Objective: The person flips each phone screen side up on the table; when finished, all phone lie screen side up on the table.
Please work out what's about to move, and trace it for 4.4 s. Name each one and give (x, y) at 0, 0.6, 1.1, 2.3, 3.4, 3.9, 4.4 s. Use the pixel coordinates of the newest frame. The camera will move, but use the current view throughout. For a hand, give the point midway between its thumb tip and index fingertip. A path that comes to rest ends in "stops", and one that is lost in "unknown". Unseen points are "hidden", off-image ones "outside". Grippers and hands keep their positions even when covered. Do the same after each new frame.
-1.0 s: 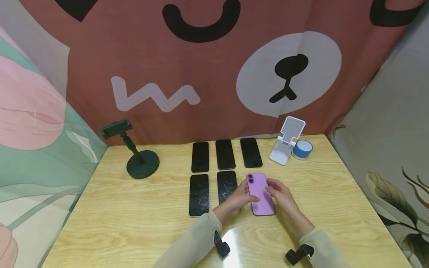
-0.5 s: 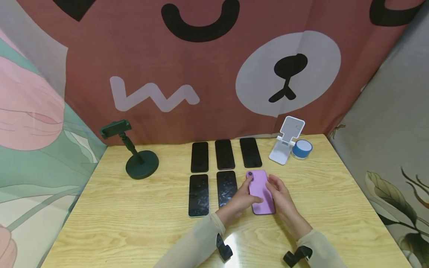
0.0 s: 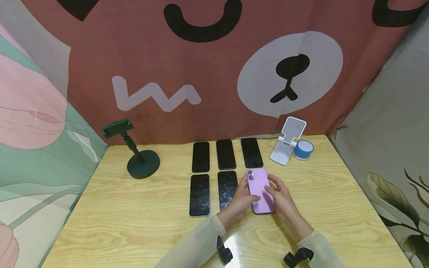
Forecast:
pink smartphone: (261, 191) (261, 186) (259, 183) (258, 182) (257, 180) (260, 182) (260, 183)
right hand: (270, 181) (270, 178) (268, 176) (257, 179) (260, 178) (266, 180) (269, 180)

